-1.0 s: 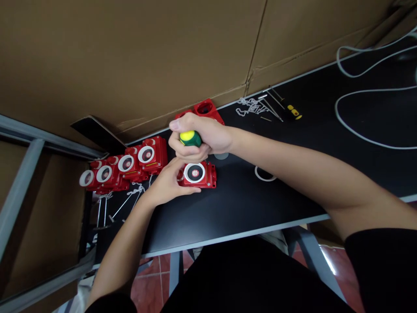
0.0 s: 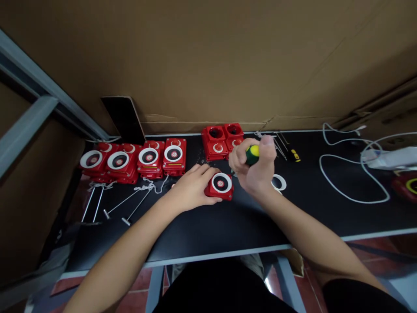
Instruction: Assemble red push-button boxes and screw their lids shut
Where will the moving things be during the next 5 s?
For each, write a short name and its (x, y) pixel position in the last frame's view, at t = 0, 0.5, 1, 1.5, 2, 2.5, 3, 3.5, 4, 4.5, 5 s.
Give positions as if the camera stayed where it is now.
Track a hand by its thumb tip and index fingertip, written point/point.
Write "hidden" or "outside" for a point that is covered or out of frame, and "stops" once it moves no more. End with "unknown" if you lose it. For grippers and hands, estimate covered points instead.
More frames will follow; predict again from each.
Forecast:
green and yellow screwdriver: (250, 156) (256, 162) (261, 160) (268, 166) (268, 164) (270, 162) (278, 166) (282, 163) (282, 161) (279, 157) (315, 157)
left hand: (219, 201)/(220, 176) (226, 201)/(225, 178) (226, 203)/(224, 179) (226, 205)/(223, 179) (227, 204)/(224, 177) (227, 202)/(225, 176) (226, 202)/(225, 177) (226, 202)/(225, 177) (225, 201)/(224, 176) stops
right hand: (272, 126)/(244, 162) (275, 128)/(248, 174) (279, 129)/(255, 174) (312, 155)/(253, 177) (291, 139)/(245, 168) (282, 136)/(242, 160) (299, 141)/(245, 167) (292, 158)/(255, 169) (268, 144)/(251, 157) (269, 151)/(248, 159) (293, 146)/(274, 161)

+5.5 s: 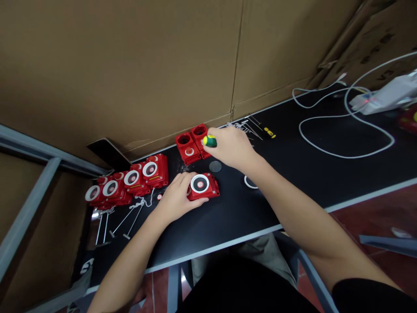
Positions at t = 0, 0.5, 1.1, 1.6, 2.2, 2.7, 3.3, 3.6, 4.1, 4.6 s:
green and yellow screwdriver: (210, 141) (197, 166) (209, 166) stops
screw with white cord: hidden hidden hidden hidden hidden (233, 133) (225, 162) (201, 184) (206, 192) (203, 191)
left hand: (206, 199)/(200, 178) (205, 199)/(200, 178) (204, 197)/(200, 179) (207, 199)/(201, 178) (209, 200)/(202, 179) (210, 200)/(204, 179) (209, 199)/(200, 173) (209, 198)/(201, 180) (204, 190)/(202, 186) (204, 192)/(196, 196)
right hand: (204, 142)/(210, 144) (199, 169)/(198, 164) (251, 118)/(243, 119) (237, 135)/(235, 132) (238, 135)/(233, 133) (236, 137)/(233, 137) (223, 160)/(229, 156) (201, 192)/(204, 183) (202, 196)/(203, 190) (201, 190)/(205, 184)

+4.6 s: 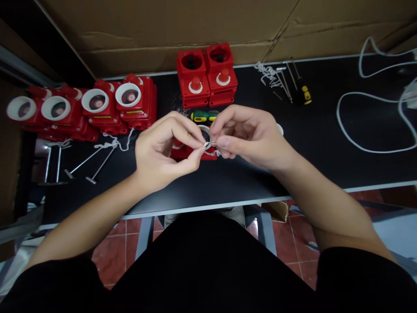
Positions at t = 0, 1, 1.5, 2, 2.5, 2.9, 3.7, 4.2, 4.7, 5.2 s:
left hand: (213, 149)/(197, 151) (212, 143)/(198, 133) (209, 144)/(201, 135) (208, 141)/(203, 128) (208, 145)/(206, 133) (206, 143)/(207, 131) (205, 143)/(204, 129) (206, 144)/(204, 125) (211, 147)/(206, 132) (206, 148)/(208, 147)
right hand: (211, 144)/(213, 138) (208, 149)/(215, 144) (207, 148)/(213, 146) (206, 153)/(214, 145) (203, 157)/(211, 148) (206, 152)/(210, 147) (206, 147)/(204, 136) (208, 147)/(198, 136) (211, 151)/(212, 145) (212, 150)/(212, 146)

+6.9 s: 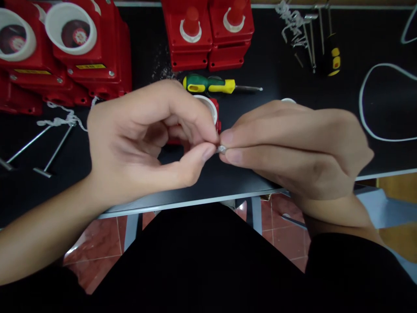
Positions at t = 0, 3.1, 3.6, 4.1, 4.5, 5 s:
screw with white cord: (222, 149) hidden (220, 151) (219, 150) (213, 154) (201, 164)
left hand: (244, 160)/(223, 153) (221, 182)/(213, 177) (213, 160)/(210, 147) (213, 157)/(203, 159) (206, 155)/(215, 151) (197, 156)/(197, 165)

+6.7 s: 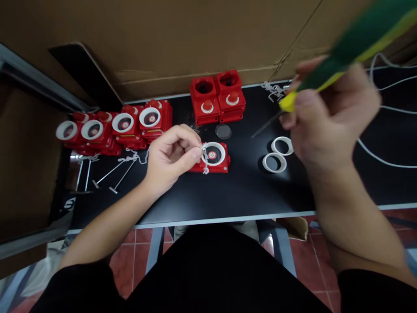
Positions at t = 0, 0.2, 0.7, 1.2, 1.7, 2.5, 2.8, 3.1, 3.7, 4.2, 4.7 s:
red push-button box with white ring: (210, 157) (210, 157) (210, 157) (210, 157) (210, 157) (210, 157) (210, 157) (210, 157) (210, 157) (206, 159) (176, 143)
green and yellow screwdriver: (329, 72) (314, 114) (274, 140) (271, 142) (268, 143) (276, 136) (279, 134) (267, 134) (285, 108) (299, 93) (284, 101)
screw with white cord: (205, 156) (204, 159) (209, 159) (209, 159) (208, 159) (207, 160) (208, 162) (203, 158) (216, 149) (238, 137) (233, 135)
left hand: (206, 155)/(199, 154) (206, 155)/(200, 155) (215, 161)/(204, 157) (214, 162)/(203, 160) (215, 157)/(204, 156) (214, 155)/(205, 153) (206, 153)/(206, 156) (195, 146)/(198, 150) (202, 160)/(207, 147) (202, 174)/(205, 144) (179, 159)/(164, 127)
right hand: (287, 103)/(288, 85) (313, 117)/(315, 117) (277, 146)/(279, 134) (275, 144)/(277, 133) (272, 146)/(273, 137) (265, 142)/(270, 134) (260, 139)/(265, 133) (243, 154)/(250, 133) (291, 108)/(270, 102) (315, 72)/(286, 75) (331, 60)/(287, 88)

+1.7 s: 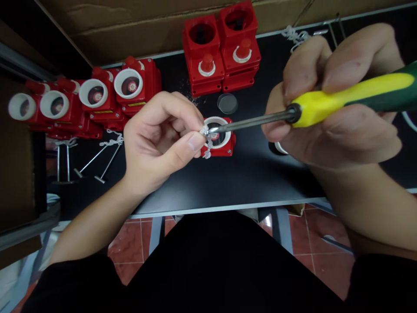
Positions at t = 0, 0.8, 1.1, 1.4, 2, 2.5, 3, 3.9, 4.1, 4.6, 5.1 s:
red push-button box with white ring: (216, 139) (216, 139) (216, 139) (216, 139) (216, 139) (206, 141) (162, 119) (167, 122) (168, 119) (169, 119) (167, 113)
green and yellow screwdriver: (319, 106) (326, 95) (319, 94) (292, 99) (318, 54) (334, 26) (311, 48) (309, 69) (303, 74) (303, 72) (300, 68)
screw with white cord: (207, 140) (206, 142) (207, 144) (200, 139) (217, 125) (249, 107) (241, 105) (216, 128) (214, 132) (215, 127) (212, 124)
left hand: (217, 136)/(201, 136) (215, 134)/(202, 132) (204, 131)/(204, 136) (187, 122)/(192, 127) (198, 142)/(205, 123) (200, 158)/(202, 121) (171, 140)/(146, 98) (183, 168)/(140, 107) (185, 161)/(146, 103) (180, 153)/(141, 99) (180, 144)/(147, 92)
right hand: (326, 112)/(321, 97) (309, 106)/(309, 95) (294, 104)/(298, 95) (258, 131)/(271, 98) (379, 27)/(310, 39) unknown

